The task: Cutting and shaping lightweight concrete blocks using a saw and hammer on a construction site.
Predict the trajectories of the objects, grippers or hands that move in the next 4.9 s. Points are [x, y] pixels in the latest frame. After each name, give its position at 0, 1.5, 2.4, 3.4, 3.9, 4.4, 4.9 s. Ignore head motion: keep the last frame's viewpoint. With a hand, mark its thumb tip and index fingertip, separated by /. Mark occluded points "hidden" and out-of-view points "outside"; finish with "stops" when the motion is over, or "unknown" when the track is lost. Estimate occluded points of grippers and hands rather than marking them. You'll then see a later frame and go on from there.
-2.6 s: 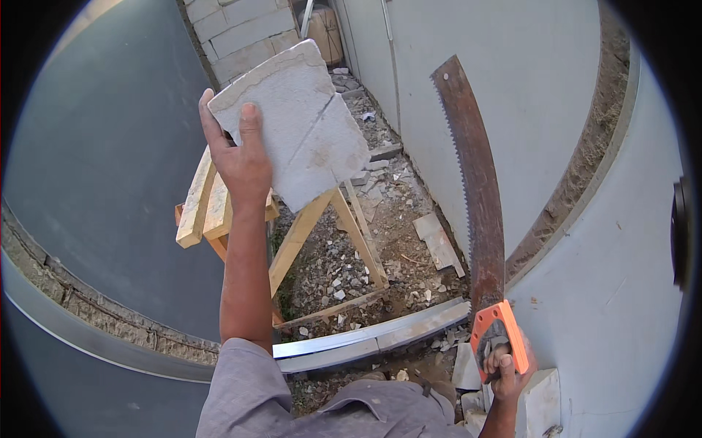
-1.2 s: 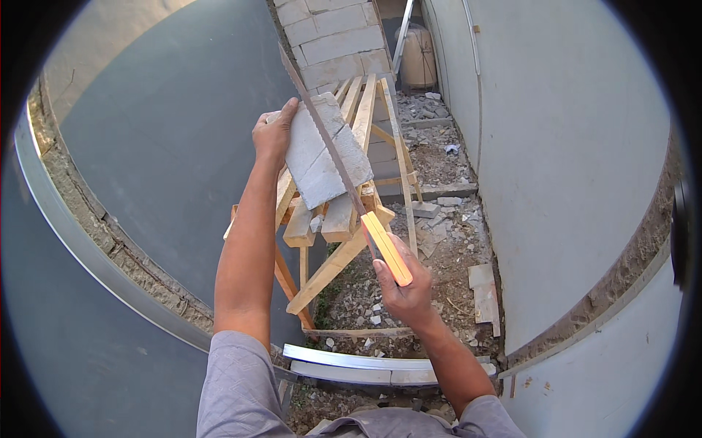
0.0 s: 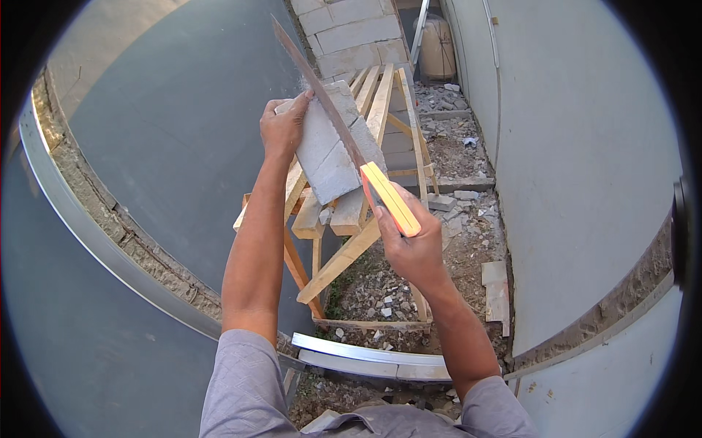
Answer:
light grey concrete block: [329, 142] [319, 132] [331, 131] [318, 131] [315, 133] [313, 132] [320, 132]
hand saw with orange handle: [353, 148] [349, 158] [334, 98] [360, 179] [360, 187] [363, 196] [370, 200]
left hand: [309, 95]/[293, 108] [285, 94]/[286, 94] [291, 93]/[292, 93] [283, 92]/[283, 92] [279, 97]/[279, 96] [276, 93]/[278, 94] [276, 91]/[279, 92]
right hand: [384, 224]/[390, 196] [392, 235]/[403, 206] [372, 161]/[383, 135] [401, 280]/[420, 254] [407, 270]/[424, 246] [412, 282]/[429, 257] [419, 287]/[432, 262]

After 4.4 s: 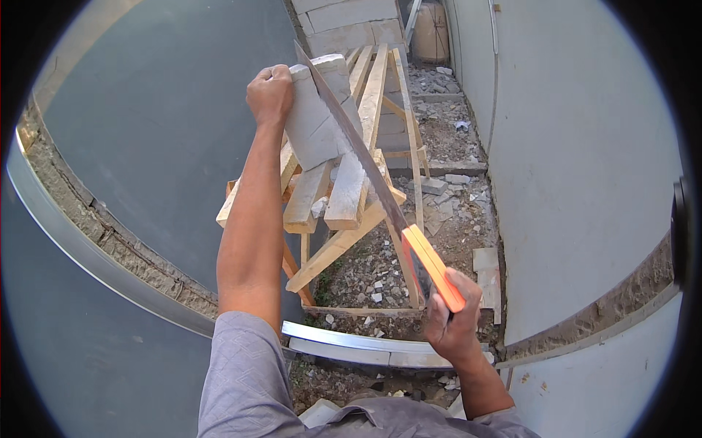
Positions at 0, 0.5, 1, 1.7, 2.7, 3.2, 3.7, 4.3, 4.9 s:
light grey concrete block: [320, 113] [328, 113] [327, 115] [337, 111] [373, 103] [349, 106] [344, 102] [338, 101] [357, 97]
hand saw with orange handle: [380, 186] [387, 190] [381, 192] [358, 100] [409, 125] [405, 194] [407, 198] [411, 183] [391, 119]
left hand: [281, 69]/[283, 71] [282, 68]/[284, 70] [283, 77]/[285, 77] [302, 69]/[303, 74] [334, 58]/[332, 60] [306, 59]/[309, 73] [302, 56]/[305, 70] [301, 56]/[302, 71] [321, 56]/[322, 63]
right hand: [430, 281]/[449, 256] [436, 287]/[452, 261] [425, 284]/[441, 258] [395, 157]/[408, 136] [439, 200]/[458, 180] [444, 291]/[462, 273] [447, 298]/[463, 282] [451, 278]/[467, 259] [417, 164]/[430, 149]

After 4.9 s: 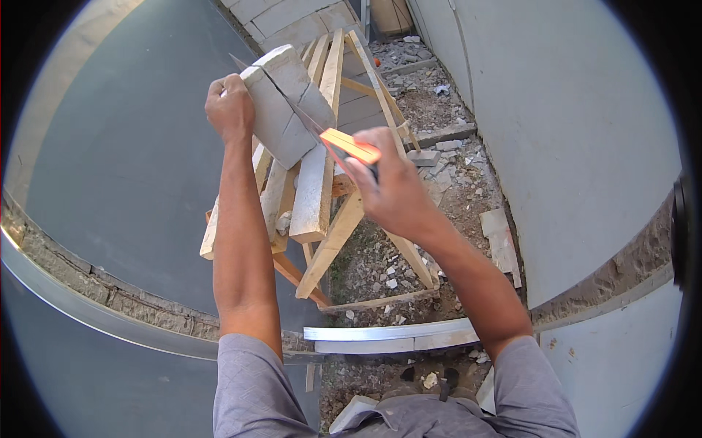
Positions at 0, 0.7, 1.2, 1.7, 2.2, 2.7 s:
light grey concrete block: [282, 106] [264, 116] [258, 122] [259, 120] [247, 127] [252, 115]
hand saw with orange handle: [310, 125] [377, 206] [358, 199] [365, 191] [320, 174] [346, 150]
left hand: [231, 78]/[237, 83] [272, 87]/[251, 89] [269, 94]/[244, 90] [270, 96]/[244, 91] [257, 102]/[234, 96] [260, 86]/[239, 90]
right hand: [353, 165]/[365, 143] [451, 267]/[463, 236] [420, 238]/[431, 207] [444, 209]/[451, 188] [380, 180]/[384, 161] [410, 117]/[406, 118]

